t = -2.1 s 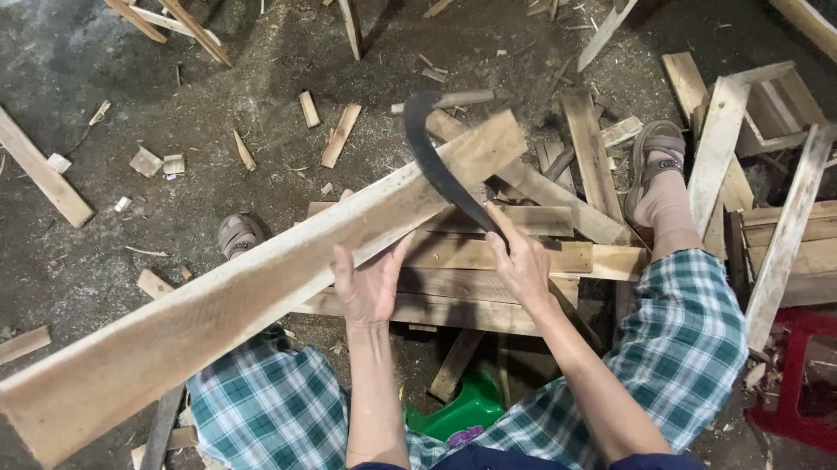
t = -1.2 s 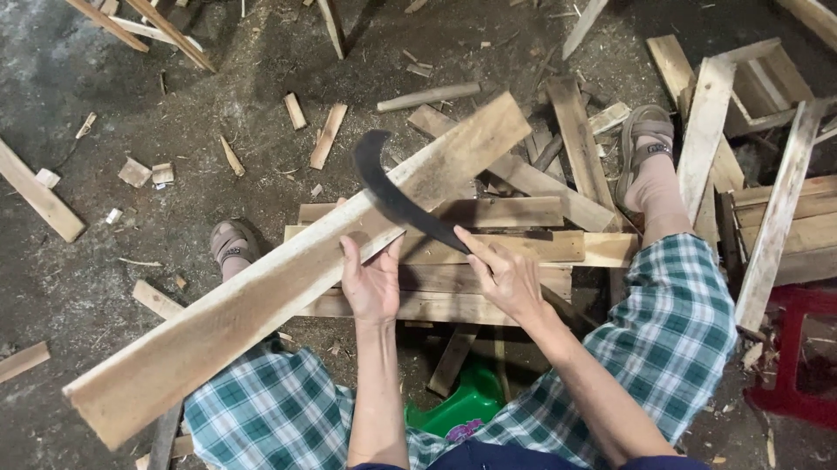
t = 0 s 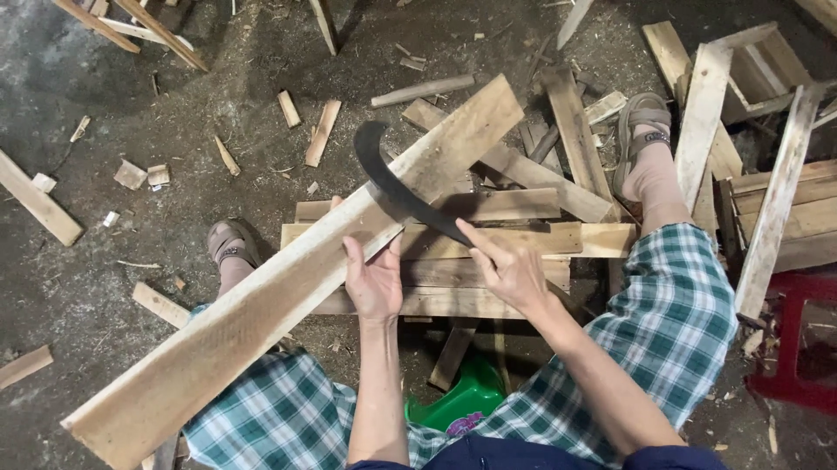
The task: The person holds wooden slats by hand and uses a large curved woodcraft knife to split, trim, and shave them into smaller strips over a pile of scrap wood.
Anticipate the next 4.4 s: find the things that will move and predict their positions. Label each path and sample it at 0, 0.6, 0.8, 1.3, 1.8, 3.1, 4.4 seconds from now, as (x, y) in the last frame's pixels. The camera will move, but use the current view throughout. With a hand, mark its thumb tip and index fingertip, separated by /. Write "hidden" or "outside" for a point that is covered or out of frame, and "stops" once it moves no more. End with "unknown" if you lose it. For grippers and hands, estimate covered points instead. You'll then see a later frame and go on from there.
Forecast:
long wooden plank: (311, 261) (311, 272) (313, 272) (314, 276) (316, 274) (350, 220) (353, 225)
large curved knife: (425, 213) (511, 168) (504, 175) (506, 174) (432, 229) (439, 222) (378, 282)
left hand: (329, 230)/(340, 203) (350, 238)/(331, 205) (360, 236)/(336, 204) (359, 241)/(340, 207) (359, 246)/(339, 224) (317, 239)/(284, 228) (317, 268)/(299, 264)
right hand: (476, 250)/(460, 227) (530, 210)/(520, 179) (521, 217)/(510, 191) (526, 217)/(519, 199) (482, 263)/(473, 247) (472, 266)/(466, 254) (443, 312)/(429, 296)

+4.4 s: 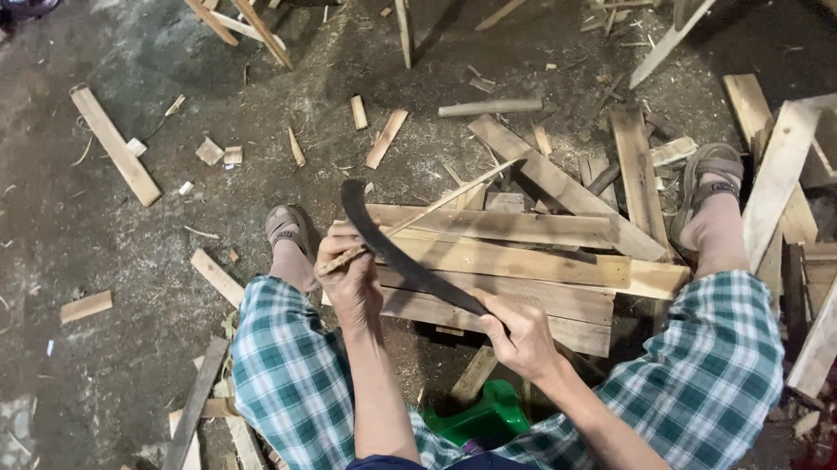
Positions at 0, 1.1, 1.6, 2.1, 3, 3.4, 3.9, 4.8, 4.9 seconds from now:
large curved knife: (425, 278) (434, 269) (434, 270) (432, 277) (463, 262) (465, 263) (457, 274) (447, 263) (437, 271)
left hand: (377, 252)/(360, 246) (370, 246)/(357, 248) (373, 247)/(360, 249) (374, 258)/(363, 258) (391, 265)/(388, 245) (388, 270)/(391, 245) (382, 262)/(372, 248) stops
right hand: (483, 317)/(471, 299) (483, 307)/(470, 288) (485, 308)/(474, 290) (484, 317)/(472, 299) (502, 309)/(489, 291) (497, 310)/(487, 286) (490, 323)/(481, 313) (498, 309)/(486, 297) (491, 316)/(482, 299)

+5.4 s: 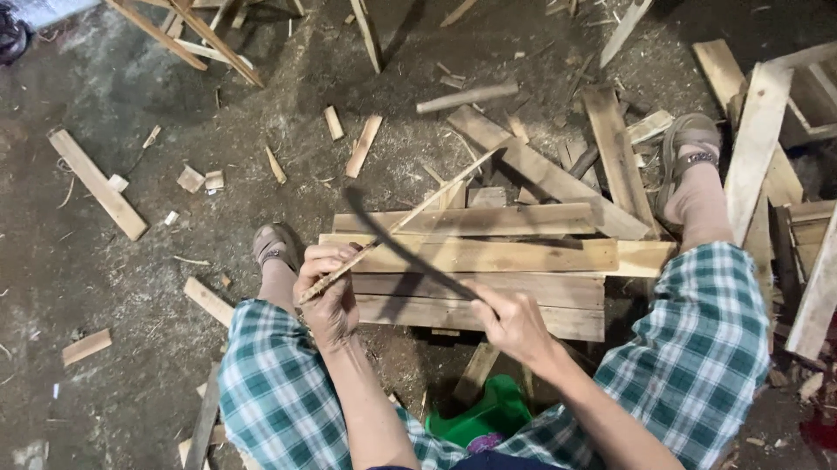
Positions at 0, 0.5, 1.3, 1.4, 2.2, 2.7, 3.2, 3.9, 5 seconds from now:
large curved knife: (424, 266) (408, 293) (459, 227) (460, 226) (433, 253) (439, 240) (443, 234) (437, 245) (423, 266)
left hand: (348, 272)/(338, 270) (346, 276)/(337, 273) (352, 273)/(342, 269) (348, 271)/(337, 267) (377, 249)/(362, 245) (386, 249)/(370, 243) (383, 248)/(365, 244) (386, 250)/(369, 245) (333, 271)/(320, 266)
right hand: (473, 307)/(462, 289) (466, 318)/(453, 301) (492, 264)/(487, 254) (493, 266)/(485, 258) (475, 286)/(472, 273) (478, 280)/(472, 266) (481, 272)/(479, 279) (477, 289)/(473, 274) (473, 301)/(464, 296)

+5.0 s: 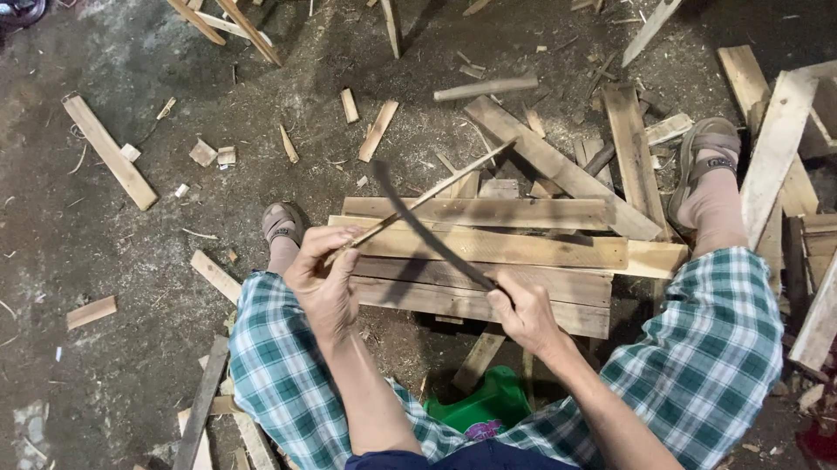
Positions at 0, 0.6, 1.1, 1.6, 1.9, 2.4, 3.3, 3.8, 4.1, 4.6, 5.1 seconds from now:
long wooden plank: (412, 206) (419, 204) (430, 201) (424, 203) (406, 215) (380, 226) (373, 226) (413, 228) (407, 220) (400, 222) (390, 219)
large curved knife: (445, 252) (415, 290) (428, 258) (479, 220) (516, 204) (469, 240) (467, 243) (525, 213) (484, 228) (474, 225) (539, 185)
left hand: (361, 247)/(348, 242) (363, 251)/(351, 248) (369, 253)/(355, 249) (363, 241)/(344, 238) (429, 216)/(412, 208) (377, 223)/(366, 208) (369, 224)/(379, 211) (445, 204)/(431, 189) (424, 205)/(414, 181) (414, 210)/(401, 185) (396, 206)/(378, 183)
right hand: (493, 291)/(483, 286) (471, 314)/(463, 301) (478, 298)/(473, 290) (508, 261)/(508, 267) (531, 257)/(522, 274) (502, 281)/(501, 277) (507, 276)/(511, 262) (545, 257)/(539, 254) (526, 273)/(511, 247) (516, 267)/(503, 242) (559, 235)/(553, 206)

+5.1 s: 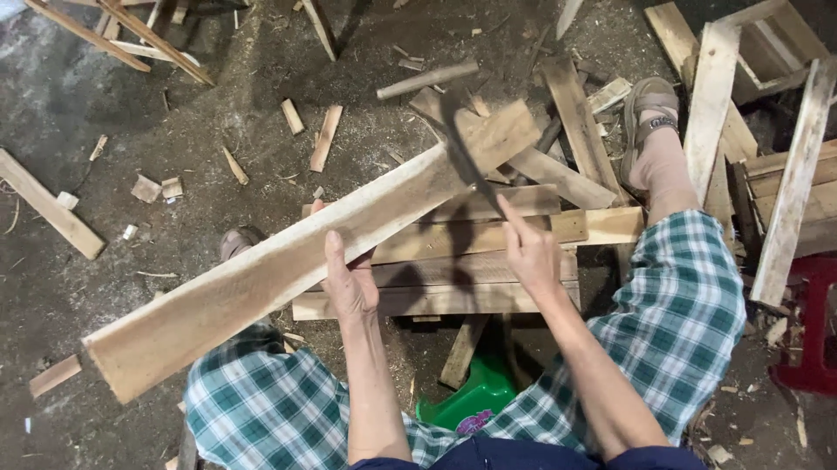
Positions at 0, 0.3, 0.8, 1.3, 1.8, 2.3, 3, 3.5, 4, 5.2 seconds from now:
long wooden plank: (327, 243) (303, 258) (326, 257) (329, 246) (318, 256) (314, 257) (294, 270) (299, 264) (314, 257) (301, 294)
large curved knife: (479, 180) (503, 195) (473, 202) (484, 195) (454, 212) (459, 207) (438, 209) (419, 219) (434, 213) (563, 173)
left hand: (329, 230)/(309, 206) (317, 232)/(301, 210) (356, 237)/(348, 223) (345, 241)/(339, 230) (349, 237)/(348, 230) (339, 231)/(343, 227) (310, 240)/(319, 227) (297, 252)/(310, 236) (307, 244)/(322, 230) (362, 274)/(360, 239)
right hand: (507, 227)/(495, 200) (512, 214)/(496, 219) (475, 220)/(471, 236) (487, 210)/(483, 229) (459, 226)/(457, 245) (466, 223)/(462, 245) (470, 245)/(458, 219) (460, 256)/(444, 231) (464, 253)/(447, 222) (501, 201)/(510, 173)

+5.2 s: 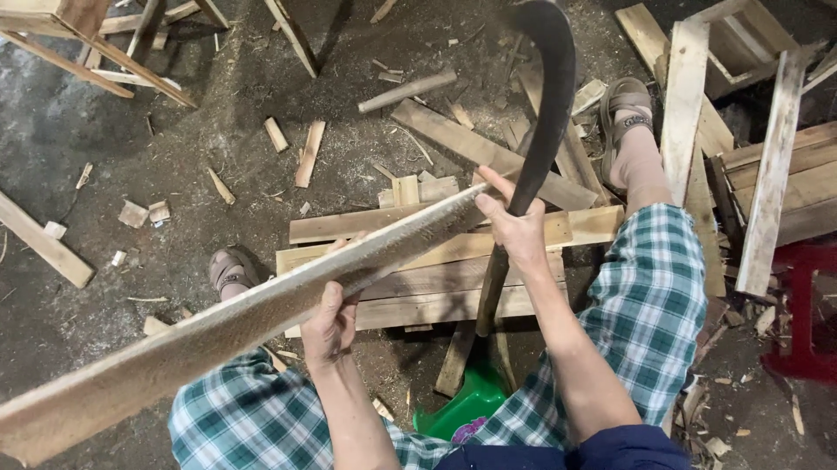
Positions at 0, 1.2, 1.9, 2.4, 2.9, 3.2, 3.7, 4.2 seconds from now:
long wooden plank: (281, 303) (266, 289) (288, 269) (285, 277) (285, 275) (290, 272) (300, 267) (288, 274)
large curved knife: (534, 170) (448, 193) (401, 227) (417, 209) (397, 229) (393, 238) (392, 231) (400, 227)
left hand: (340, 279)/(337, 245) (298, 255)/(277, 232) (272, 277)/(283, 246) (273, 264)/(289, 236) (272, 270)/(293, 245) (275, 264)/(302, 245) (289, 261)/(310, 244) (283, 255)/(296, 224)
right hand: (475, 200)/(483, 173) (454, 229)/(459, 205) (438, 263)/(423, 237) (443, 248)/(428, 217) (436, 261)/(420, 236) (434, 268)/(417, 245) (419, 266)/(402, 235) (438, 262)/(423, 236)

